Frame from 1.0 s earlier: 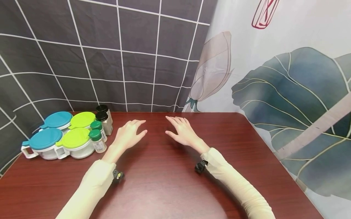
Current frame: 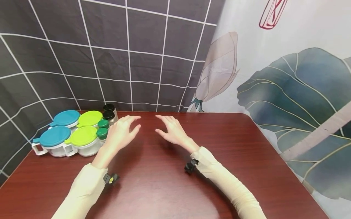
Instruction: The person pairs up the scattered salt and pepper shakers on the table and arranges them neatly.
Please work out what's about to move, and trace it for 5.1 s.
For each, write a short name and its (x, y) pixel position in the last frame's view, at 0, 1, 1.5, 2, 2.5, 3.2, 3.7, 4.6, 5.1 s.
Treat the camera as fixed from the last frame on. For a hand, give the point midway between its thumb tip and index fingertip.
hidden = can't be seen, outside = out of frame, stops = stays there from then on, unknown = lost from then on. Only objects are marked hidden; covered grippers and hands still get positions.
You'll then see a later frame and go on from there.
left hand: (141, 122) (124, 122) (118, 122) (109, 121) (102, 123) (91, 124) (84, 126) (73, 132) (73, 136)
right hand: (158, 123) (148, 125) (143, 125) (136, 126) (130, 127) (121, 130) (116, 131) (109, 133) (108, 134)

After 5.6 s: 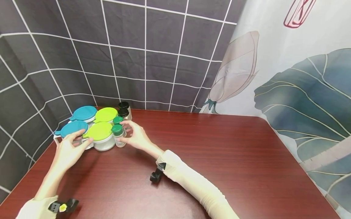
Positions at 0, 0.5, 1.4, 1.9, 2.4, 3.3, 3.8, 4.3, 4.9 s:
left hand: (88, 133) (89, 135) (91, 141) (91, 142) (89, 144) (88, 145) (89, 146) stops
right hand: (120, 132) (119, 132) (121, 134) (122, 134) (122, 135) (123, 136) stops

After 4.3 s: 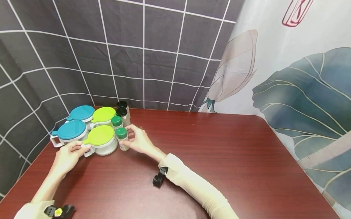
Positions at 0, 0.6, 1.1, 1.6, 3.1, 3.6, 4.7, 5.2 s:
white seasoning pot with lime lid: (103, 141) (103, 140) (108, 142) (114, 142) (136, 135) (142, 132) (152, 125) (157, 123)
green-capped shaker: (123, 139) (124, 139) (128, 138) (136, 138) hidden (164, 129) (174, 125) (178, 123)
left hand: (89, 147) (89, 147) (93, 148) (100, 146) (123, 138) (130, 134) (142, 127) (146, 124)
right hand: (123, 137) (124, 137) (128, 136) (136, 136) unknown

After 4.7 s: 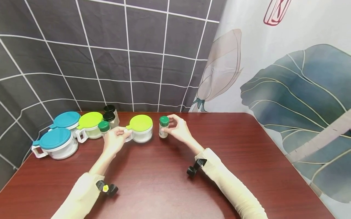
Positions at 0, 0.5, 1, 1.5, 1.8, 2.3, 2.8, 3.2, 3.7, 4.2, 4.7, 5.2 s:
white seasoning pot with lime lid: (141, 128) (146, 125) (150, 122) (151, 121) (152, 120) (154, 119) (156, 118) (156, 118) (155, 118) (157, 119) stops
green-capped shaker: (164, 127) (167, 125) (169, 123) (170, 121) (171, 120) stops
left hand: (130, 131) (135, 127) (139, 123) (141, 122) (143, 121) (145, 120) (147, 119) stops
right hand: (165, 124) (169, 122) (171, 120) (172, 118) stops

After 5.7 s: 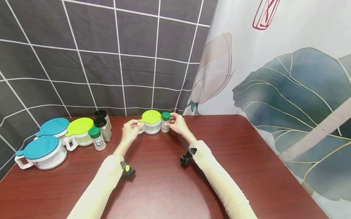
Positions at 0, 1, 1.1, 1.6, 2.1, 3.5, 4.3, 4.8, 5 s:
left hand: (143, 123) (141, 121) (140, 120) (136, 119) (130, 119) (107, 127) (90, 127) (72, 130) (65, 130)
right hand: (168, 120) (167, 117) (167, 116) (165, 114) (157, 114) (133, 124) (124, 126) (119, 126) (117, 126)

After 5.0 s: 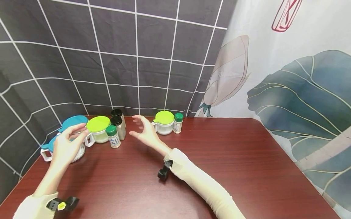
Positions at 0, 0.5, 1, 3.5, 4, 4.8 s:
white seasoning pot with blue lid: (65, 148) (65, 148) (65, 148) (68, 149) (70, 150) (72, 152)
left hand: (86, 127) (79, 126) (66, 127) (50, 156) unknown
right hand: (133, 125) (129, 124) (126, 123) (122, 126) stops

